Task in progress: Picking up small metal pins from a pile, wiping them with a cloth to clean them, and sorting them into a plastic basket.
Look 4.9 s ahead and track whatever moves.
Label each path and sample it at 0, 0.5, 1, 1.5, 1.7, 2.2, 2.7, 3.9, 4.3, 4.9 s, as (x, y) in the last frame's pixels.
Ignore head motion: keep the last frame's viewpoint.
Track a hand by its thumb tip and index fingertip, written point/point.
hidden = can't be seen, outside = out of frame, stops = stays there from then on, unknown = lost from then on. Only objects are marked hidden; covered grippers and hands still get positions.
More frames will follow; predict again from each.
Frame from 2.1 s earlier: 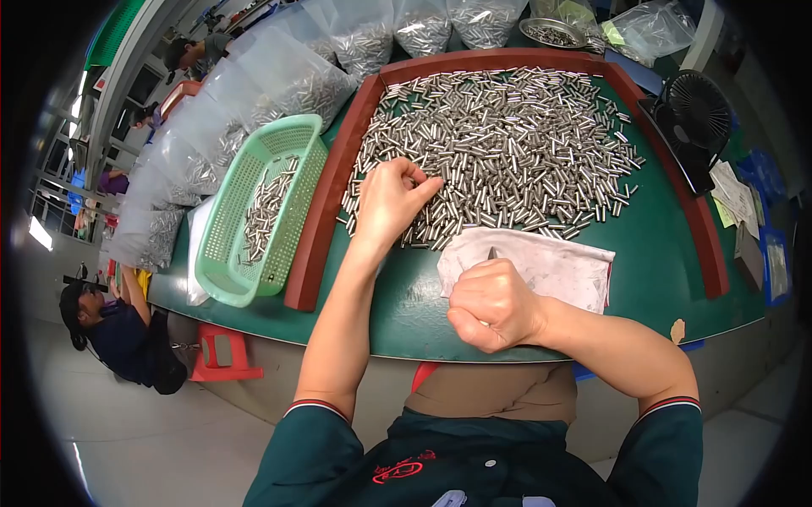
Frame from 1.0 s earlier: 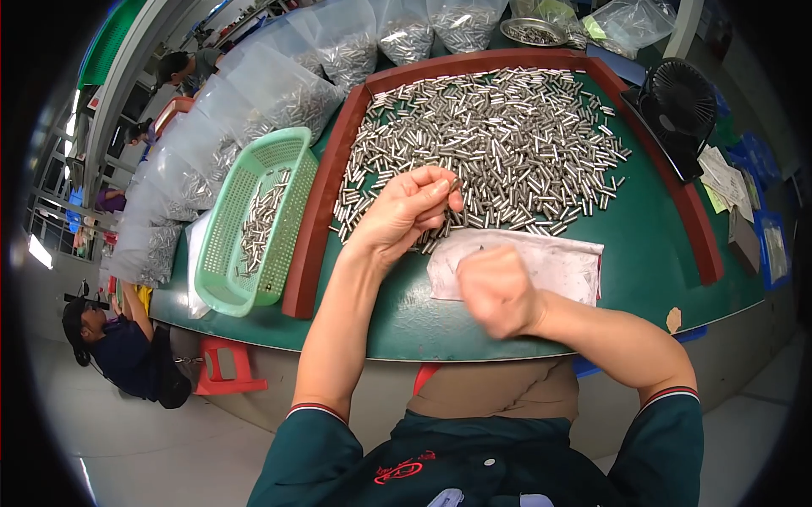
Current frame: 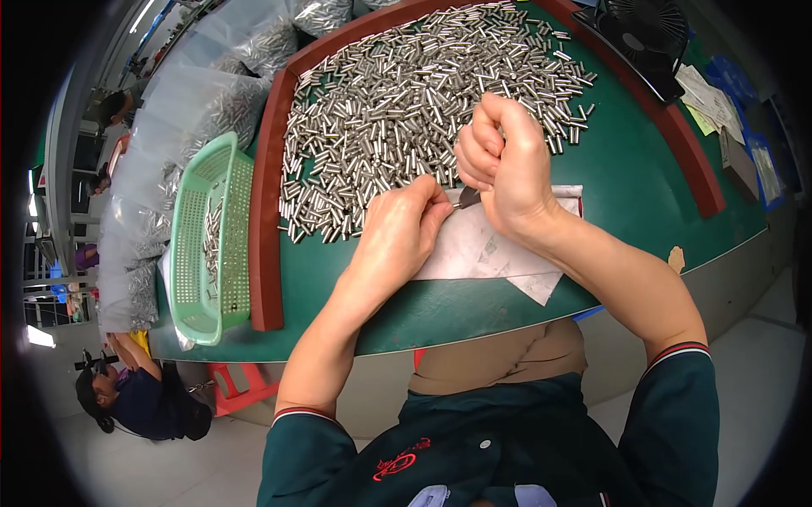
small metal pin: (454, 207) (453, 208) (454, 207) (343, 144) hidden hidden hidden hidden hidden hidden
small metal pin: hidden hidden hidden hidden hidden hidden hidden hidden (375, 123) (349, 142)
left hand: (443, 209)/(434, 206) (442, 209)/(433, 210) (446, 210)/(435, 208) (325, 134)/(348, 128) (334, 129)/(347, 145) (364, 144)/(363, 152) (367, 147)/(377, 139) (382, 138)/(359, 135) (364, 124)/(364, 130) (342, 137)/(351, 144)
right hand: (483, 102)/(499, 146) (477, 113)/(491, 161) (459, 128)/(477, 180) stops

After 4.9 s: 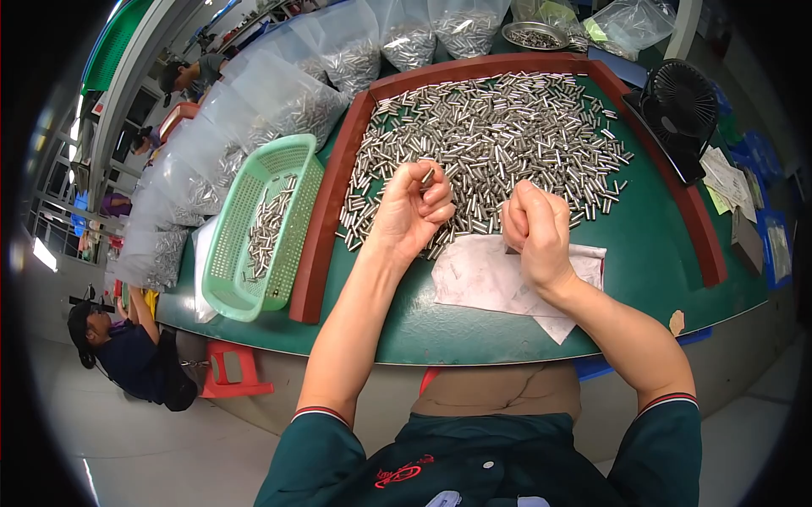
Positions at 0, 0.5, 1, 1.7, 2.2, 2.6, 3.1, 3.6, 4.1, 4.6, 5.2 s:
small metal pin: (428, 176) (450, 168) (460, 178) (493, 230) (487, 251) (486, 252) (486, 250) (486, 247) (467, 201) (443, 188) hidden
left hand: (422, 170)/(429, 178) (440, 173)/(446, 165) (454, 182)/(458, 173) (484, 224)/(484, 230) (480, 255)/(472, 247) (477, 253)/(469, 248) (477, 252)/(469, 250) (478, 248)/(473, 247) (458, 200)/(469, 205) (427, 168)/(450, 180) (433, 178)/(423, 180)
right hand: (519, 185)/(521, 229) (517, 186)/(521, 231) (518, 185)/(522, 230) (527, 177)/(532, 220) (537, 176)/(544, 217) (538, 178)/(543, 218) (535, 181)/(541, 221) (518, 183)/(522, 227) (522, 187)/(528, 227) (528, 175)/(535, 221) (522, 181)/(529, 224)

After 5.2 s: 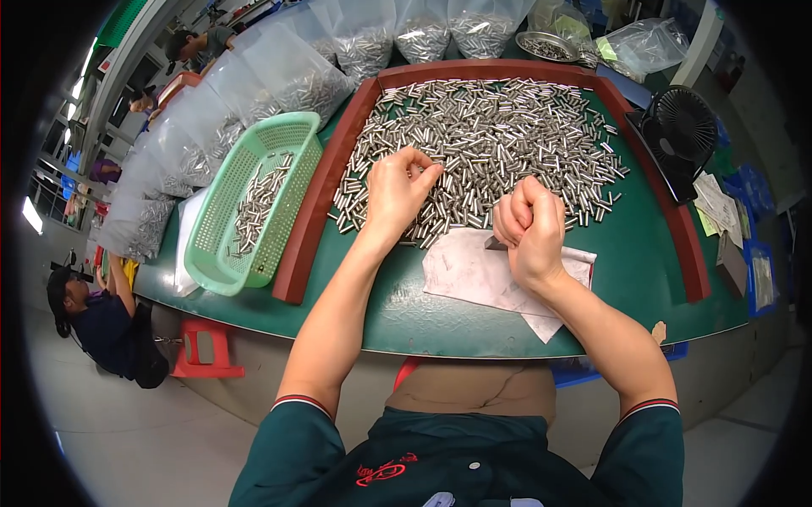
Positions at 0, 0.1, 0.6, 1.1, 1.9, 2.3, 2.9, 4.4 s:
small metal pin: hidden (435, 152) (452, 168) (476, 200) (479, 248) (478, 249) (479, 247) hidden
left hand: (433, 170)/(423, 171) (431, 157)/(423, 160) (441, 168)/(451, 167) (469, 195)/(474, 203) (471, 249)/(463, 247) (468, 250)/(462, 249) (471, 246)/(463, 241) (419, 151)/(422, 162)

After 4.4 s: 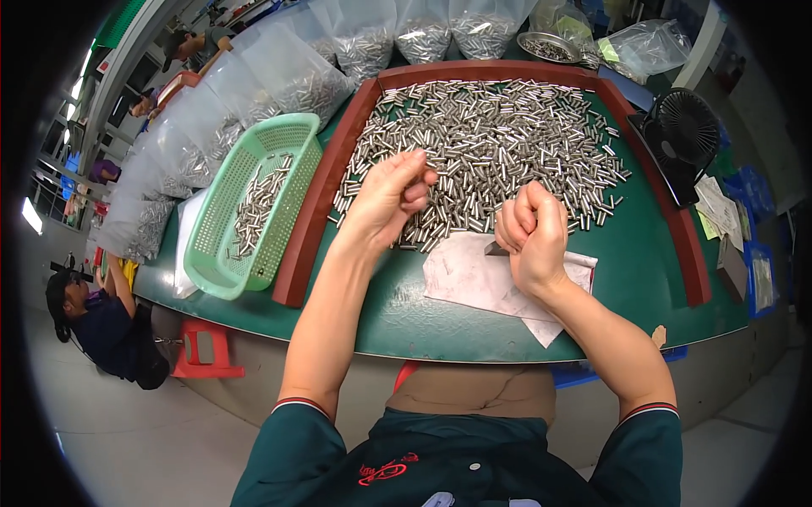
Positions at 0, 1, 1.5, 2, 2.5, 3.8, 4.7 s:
small metal pin: hidden (445, 171) (446, 178) (480, 254) (479, 253) (462, 192) hidden
left hand: (419, 154)/(421, 164) (434, 173)/(449, 163) (437, 178)/(450, 173) (473, 251)/(464, 247) (472, 253)/(463, 247) (450, 188)/(459, 194) (445, 179)/(440, 171)

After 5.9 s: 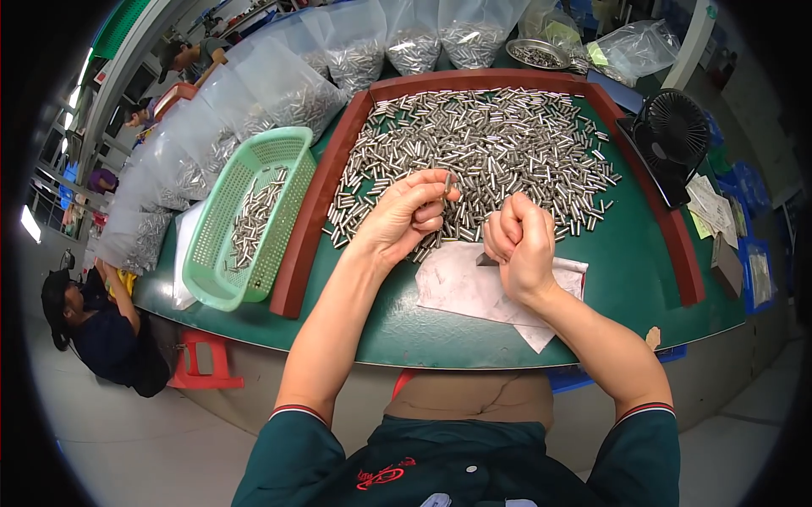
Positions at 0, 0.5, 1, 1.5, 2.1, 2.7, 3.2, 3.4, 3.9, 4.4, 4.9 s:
small metal pin: (448, 183) (454, 185) (461, 194) (475, 218) (470, 265) (469, 265) (470, 265) (474, 263) (456, 208) (452, 208) hidden
left hand: (440, 187)/(445, 179) (445, 190)/(455, 184) (452, 201)/(459, 191) (466, 220)/(470, 220) (460, 268)/(451, 261) (460, 268)/(450, 264) (462, 269)/(452, 264) (466, 267)/(454, 262) (448, 205)/(457, 208) (445, 201)/(461, 203) (435, 185)/(435, 195)

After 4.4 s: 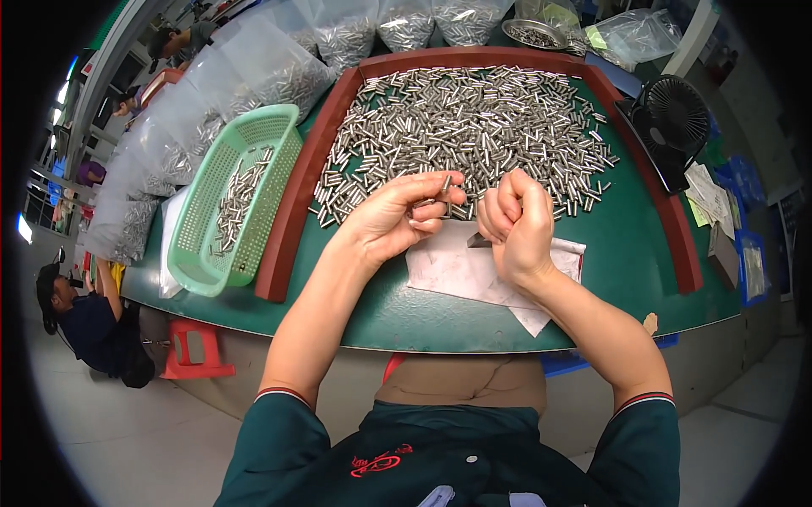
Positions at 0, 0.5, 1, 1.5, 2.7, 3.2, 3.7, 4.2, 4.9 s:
small metal pin: hidden hidden hidden (473, 193) (439, 172) (433, 171) (436, 170) (445, 168) hidden
left hand: (438, 177)/(455, 180) (428, 162)/(427, 172) (449, 193)/(447, 183) (463, 187)/(453, 186) (435, 164)/(447, 165) (425, 161)/(442, 162) (425, 158)/(437, 165) (431, 161)/(443, 164) (223, 129)/(224, 127)

